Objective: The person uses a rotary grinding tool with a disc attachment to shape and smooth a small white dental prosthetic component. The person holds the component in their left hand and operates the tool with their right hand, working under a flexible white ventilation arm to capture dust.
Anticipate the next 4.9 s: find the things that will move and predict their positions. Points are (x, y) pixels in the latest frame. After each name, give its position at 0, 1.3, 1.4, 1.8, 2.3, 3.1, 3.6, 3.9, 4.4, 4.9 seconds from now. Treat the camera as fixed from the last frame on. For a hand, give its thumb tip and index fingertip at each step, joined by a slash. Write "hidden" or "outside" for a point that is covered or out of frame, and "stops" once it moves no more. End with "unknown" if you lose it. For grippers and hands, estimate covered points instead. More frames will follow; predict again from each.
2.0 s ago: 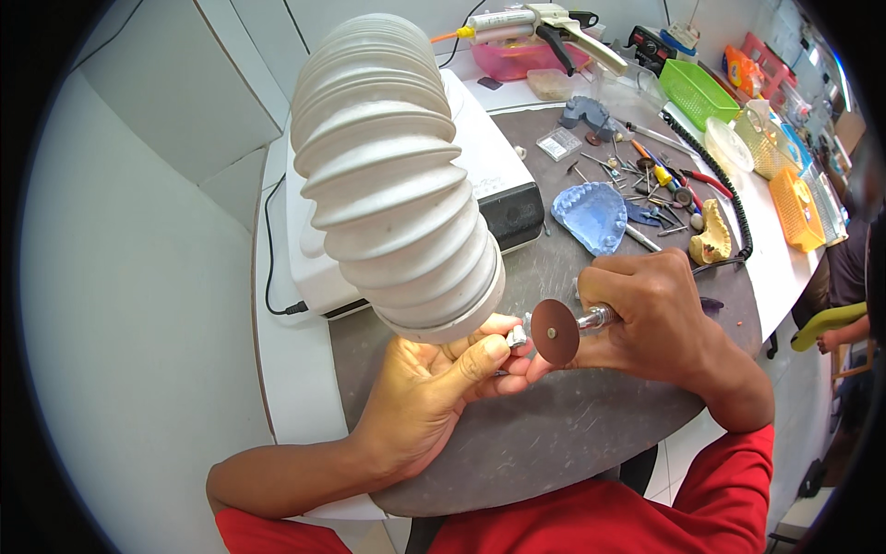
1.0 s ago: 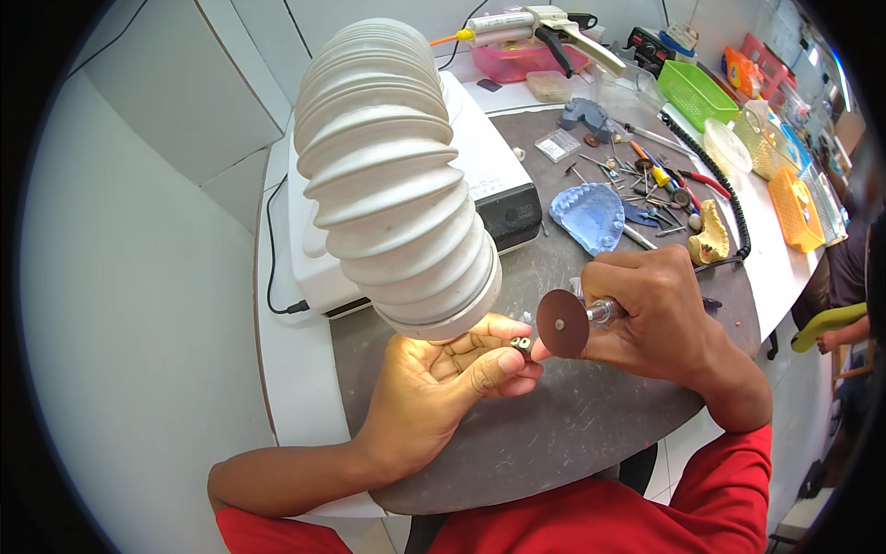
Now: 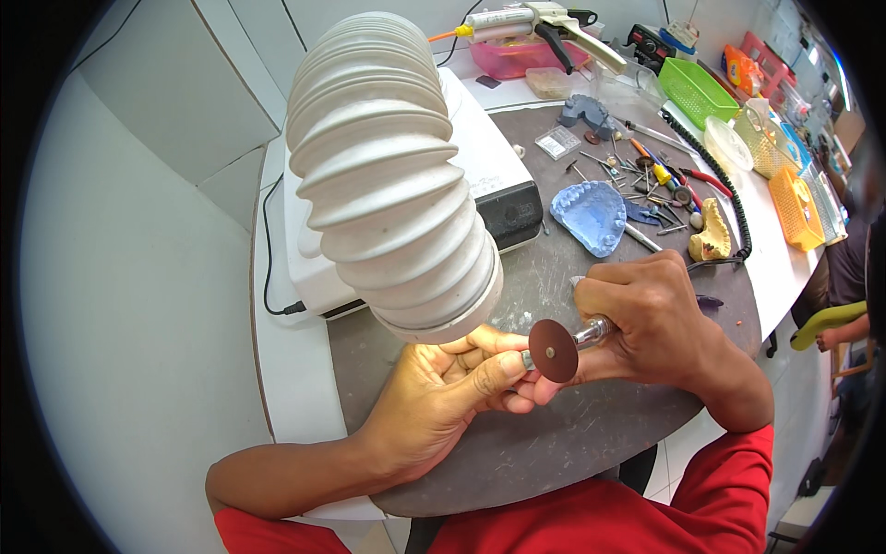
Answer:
rotary handpiece with brown grinding disc: (591, 332) (592, 329) (590, 332) (617, 311) (643, 285) (623, 300) (592, 330) stops
small white dental prosthetic component: (527, 360) (529, 358) (528, 358) (519, 341) (495, 345) (499, 334) (524, 352) stops
left hand: (517, 359)/(528, 351) (519, 357)/(523, 355) (518, 357)/(524, 355) (509, 352)/(510, 343) (486, 351)/(487, 335) (493, 347)/(491, 322) (516, 361)/(511, 341) stops
right hand: (540, 389)/(615, 326) (538, 383)/(613, 324) (539, 383)/(612, 324) (552, 369)/(625, 313) (572, 338)/(644, 291) (566, 357)/(635, 307) (542, 382)/(613, 326) stops

